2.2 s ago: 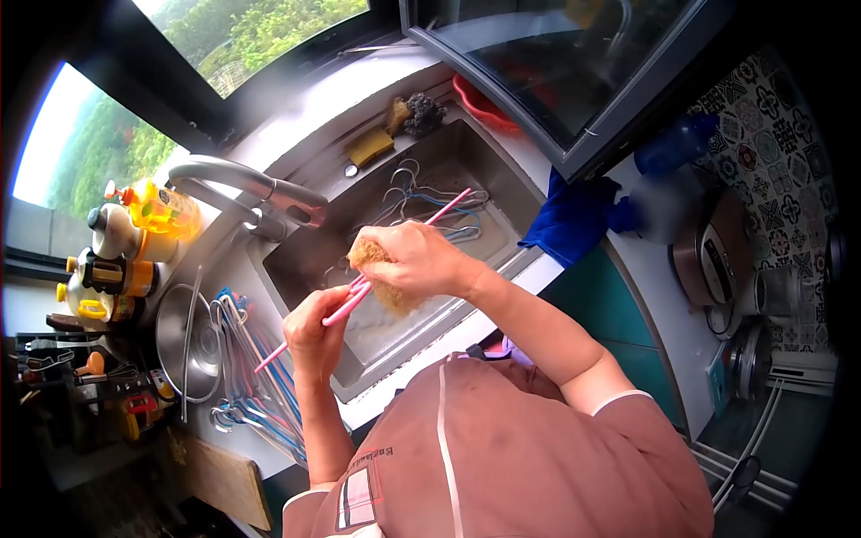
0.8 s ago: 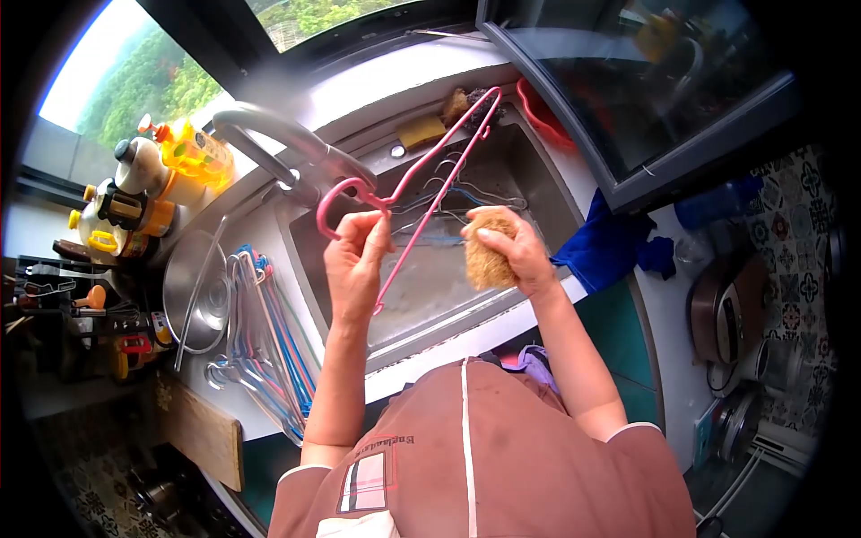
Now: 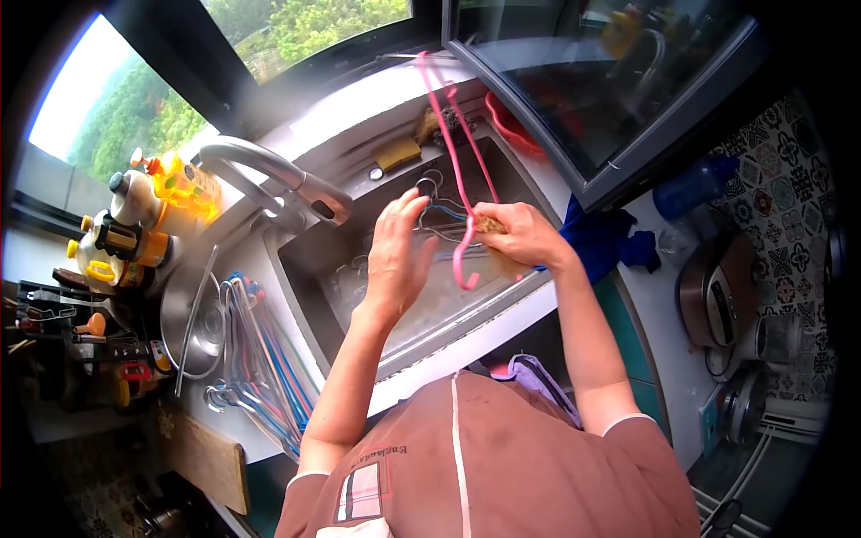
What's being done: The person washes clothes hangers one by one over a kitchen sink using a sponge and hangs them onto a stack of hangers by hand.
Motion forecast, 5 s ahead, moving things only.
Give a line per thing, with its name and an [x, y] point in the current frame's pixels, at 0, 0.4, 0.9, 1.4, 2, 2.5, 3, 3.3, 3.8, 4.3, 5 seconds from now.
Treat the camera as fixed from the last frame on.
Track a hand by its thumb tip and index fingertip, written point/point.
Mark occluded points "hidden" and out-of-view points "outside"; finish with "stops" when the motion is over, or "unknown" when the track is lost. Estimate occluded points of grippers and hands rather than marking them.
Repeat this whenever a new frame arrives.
pink clothes hanger: [468, 202] [473, 244] [463, 249] [404, 271] [382, 278] [352, 316] [276, 273] [264, 294] [270, 313] [256, 375] [263, 379]
tan loofah sponge: [498, 242] [543, 266] [497, 259] [497, 239] [511, 260] [428, 297] [357, 329] [338, 294] [272, 322] [280, 394] [302, 382]
left hand: [432, 239]/[426, 197] [500, 267]/[504, 255] [465, 253]/[463, 244] [383, 285]/[384, 276] [321, 302]/[323, 294] [287, 359]/[284, 353] [228, 344]/[216, 344] [221, 360]/[212, 352] [181, 334]/[179, 307] [219, 399]/[217, 390] [228, 406]/[223, 402]
right hand: [479, 237]/[479, 222] [529, 271]/[520, 258] [483, 235]/[485, 227] [485, 216]/[485, 213] [497, 235]/[488, 217] [410, 227]/[378, 274] [311, 280]/[318, 328] [300, 233]/[272, 282] [234, 301]/[236, 300] [250, 384]/[258, 383] [272, 377]/[280, 374]

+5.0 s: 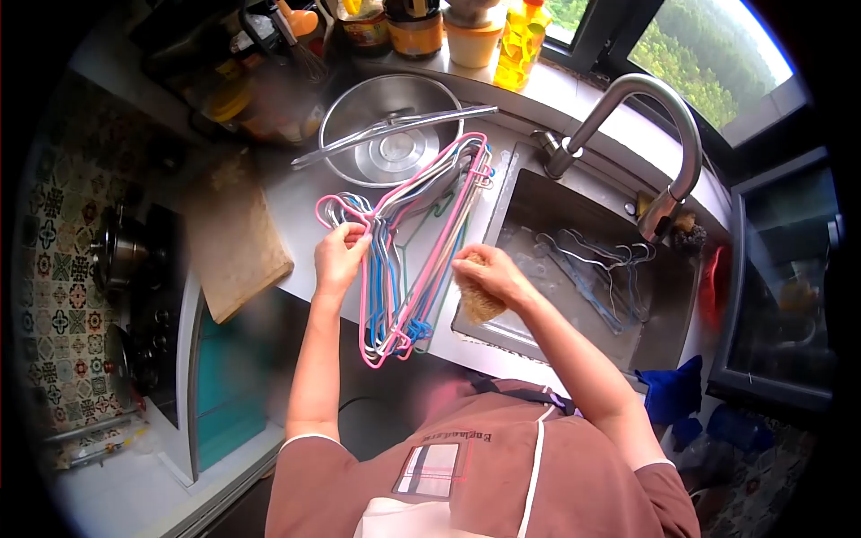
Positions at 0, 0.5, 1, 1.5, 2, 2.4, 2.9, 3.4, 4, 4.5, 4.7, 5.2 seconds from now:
pink clothes hanger: [408, 245] [416, 228] stops
tan loofah sponge: [478, 296] [624, 327] [646, 365] [653, 346] [622, 350] [683, 314] [677, 309] [661, 317] [671, 306] [654, 326] [652, 314] [653, 296]
wide silver metal hanger: [587, 276] [587, 276] [587, 276] [596, 283] [592, 291] [614, 283] [621, 295] [631, 300] [626, 302] [621, 304] [618, 302] [615, 290]
left hand: [365, 236]/[361, 227] [522, 269]/[528, 259] [590, 276]/[595, 263] [604, 274]/[607, 270] [604, 279]/[603, 265] [630, 279]/[629, 267] [635, 294]/[630, 294] [642, 308]/[638, 307] [632, 310]/[631, 307] [633, 314]/[627, 314] [629, 307]/[626, 307] [620, 301]/[614, 301]
right hand: [457, 264]/[457, 266] [641, 314]/[630, 308] [658, 355]/[648, 347] [653, 342]/[664, 336] [625, 342]/[625, 339] [687, 311]/[687, 297] [680, 304]/[680, 288] [658, 314]/[662, 297] [680, 286]/[673, 279] [653, 316]/[656, 301] [654, 304]/[658, 294] [659, 282]/[663, 274]

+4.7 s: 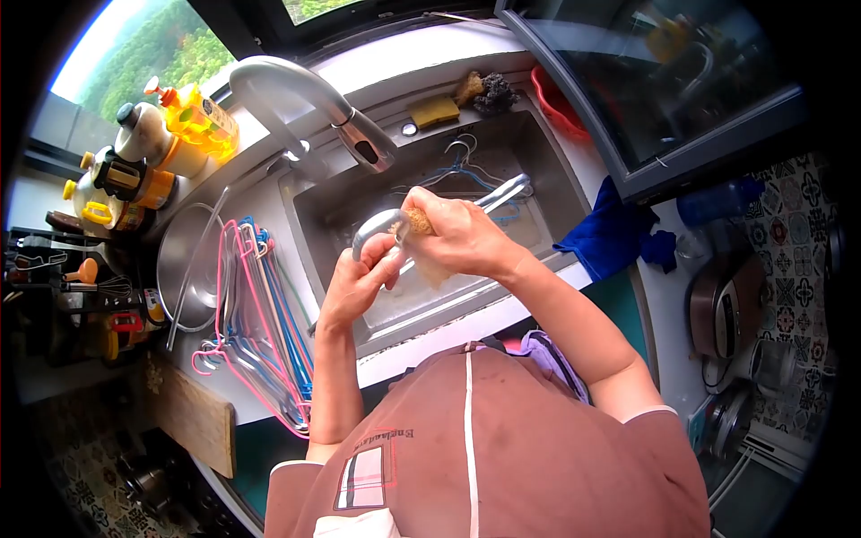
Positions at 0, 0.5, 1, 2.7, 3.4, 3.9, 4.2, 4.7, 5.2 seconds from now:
tan loofah sponge: [424, 242] [427, 214] [434, 231] [516, 216] [450, 202] [484, 182] [518, 179] [477, 191] [532, 192]
wide silver metal hanger: [414, 245] [399, 239] [389, 242] [421, 216] [417, 233] [417, 241] [409, 248] [413, 249] [418, 250]
left hand: [401, 255]/[406, 253] [383, 261]/[385, 262] [364, 263]/[371, 258] [407, 242]/[405, 242] [401, 268]/[401, 258] [396, 285]/[403, 273] [369, 288]/[370, 281] [395, 286]/[393, 281] [375, 279]/[374, 275]
right hand: [413, 233]/[414, 217] [417, 198]/[421, 184] [414, 224]/[423, 193] [508, 213]/[512, 203] [443, 198]/[445, 183] [482, 169]/[483, 155] [509, 158]/[509, 155] [481, 187]/[481, 175] [516, 169]/[511, 166]

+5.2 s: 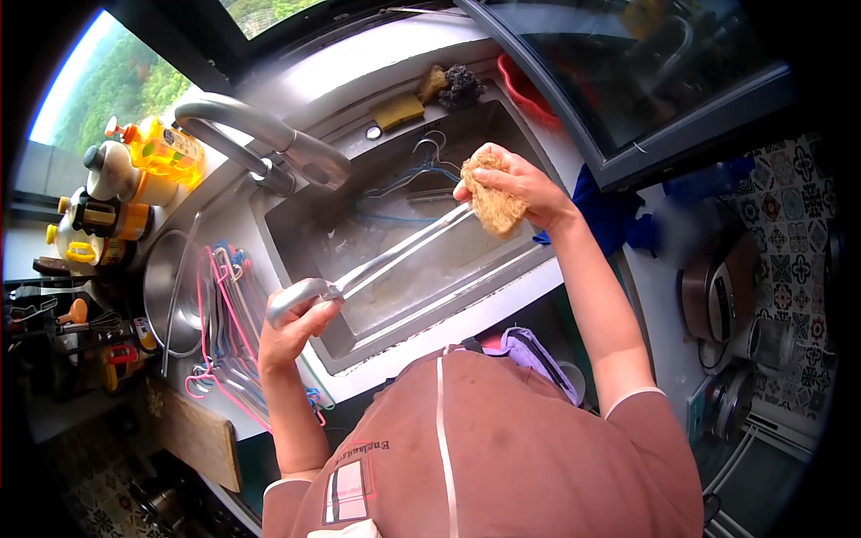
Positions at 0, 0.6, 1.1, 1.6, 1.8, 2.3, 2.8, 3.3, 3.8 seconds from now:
tan loofah sponge: [494, 195] [433, 191] [500, 171] [370, 278] [432, 201] [504, 194] [444, 253] [370, 285] [378, 249]
wide silver metal hanger: [377, 269] [370, 264] [362, 258] [368, 271] [364, 276] [355, 271] [351, 259] [370, 270] [381, 291]
left hand: [335, 304]/[335, 299] [352, 301]/[351, 292] [332, 299]/[333, 295] [352, 304]/[350, 299] [347, 315]/[348, 310] [323, 307]/[325, 296] [339, 299]/[345, 285] [367, 286]/[377, 277] [373, 289]/[380, 284]
right hand: [474, 173]/[469, 169] [445, 191]/[441, 176] [493, 140]/[492, 134] [365, 260]/[368, 240] [434, 194]/[432, 183] [498, 170]/[508, 161] [446, 225]/[434, 202] [347, 267]/[354, 238] [356, 206]/[354, 202]

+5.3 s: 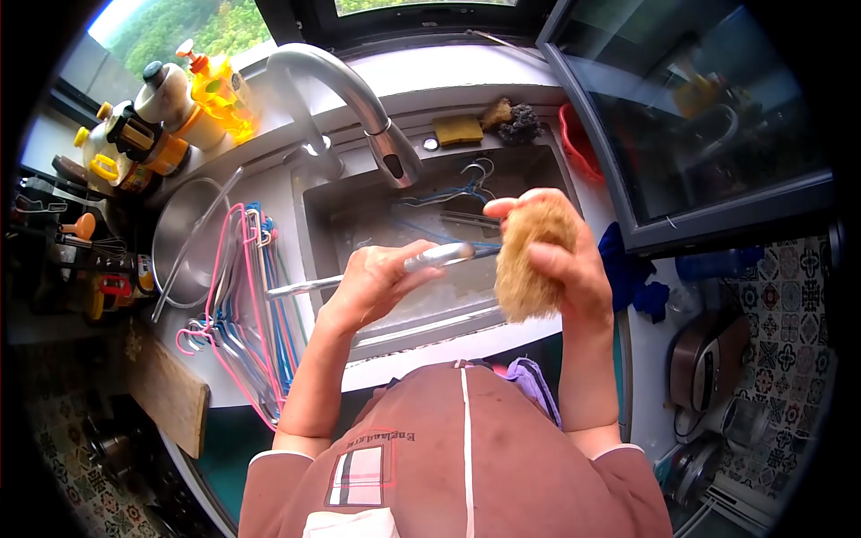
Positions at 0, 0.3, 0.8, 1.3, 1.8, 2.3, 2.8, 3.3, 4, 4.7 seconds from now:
tan loofah sponge: [531, 258] [493, 281] [504, 256] [470, 272] [500, 255] [481, 258] [504, 264] [515, 236] [500, 223] [502, 233]
wide silver metal hanger: [417, 266] [413, 271] [398, 273] [377, 268] [391, 265] [418, 257] [437, 228] [473, 210] [442, 224] [435, 227]
left hand: [437, 276]/[434, 255] [440, 278]/[437, 260] [419, 275]/[424, 262] [415, 257]/[419, 253] [425, 259]/[424, 245] [436, 256]/[437, 239] [428, 215]/[443, 203] [470, 213]/[477, 205] [473, 217]/[474, 206] [480, 217]/[482, 205]
right hand: [527, 245]/[523, 208] [467, 268]/[485, 244] [493, 224]/[491, 214] [460, 252]/[483, 232] [490, 225]/[501, 221] [476, 230]/[483, 217] [503, 238]/[507, 232] [510, 216]/[520, 206] [498, 192]/[516, 189] [499, 202]/[518, 193]

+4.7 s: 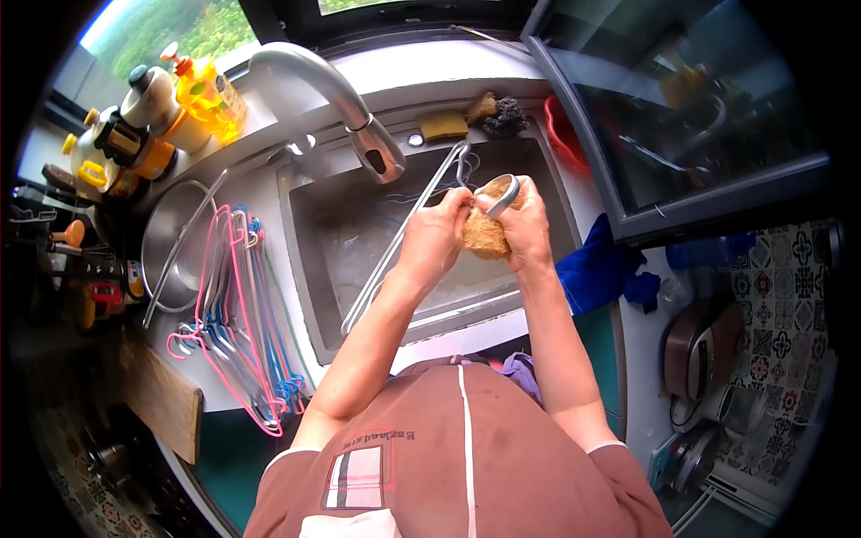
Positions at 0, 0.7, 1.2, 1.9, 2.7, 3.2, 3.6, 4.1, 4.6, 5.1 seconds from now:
tan loofah sponge: [488, 226] [519, 230] [494, 269] [577, 299] [529, 267] [488, 274] [477, 274] [459, 285] [465, 251] [497, 269]
wide silver metal hanger: [420, 222] [442, 204] [458, 221] [518, 235] [436, 272] [442, 267] [437, 265] [430, 263] [415, 265] [422, 268]
left hand: [465, 211]/[467, 198] [457, 202]/[461, 195] [470, 179]/[480, 174] [501, 239]/[509, 205] [444, 272]/[433, 259] [429, 266]/[431, 262] [421, 258]/[422, 255] [412, 263]/[412, 257] [398, 267]/[398, 258] [402, 268]/[401, 262]
right hand: [484, 195]/[503, 185] [506, 219]/[530, 214] [481, 252]/[489, 235] [568, 277]/[565, 259] [540, 248]/[530, 226] [475, 266]/[475, 249] [460, 266]/[462, 241] [434, 252]/[448, 234] [449, 223]/[452, 210] [488, 259]/[479, 229]

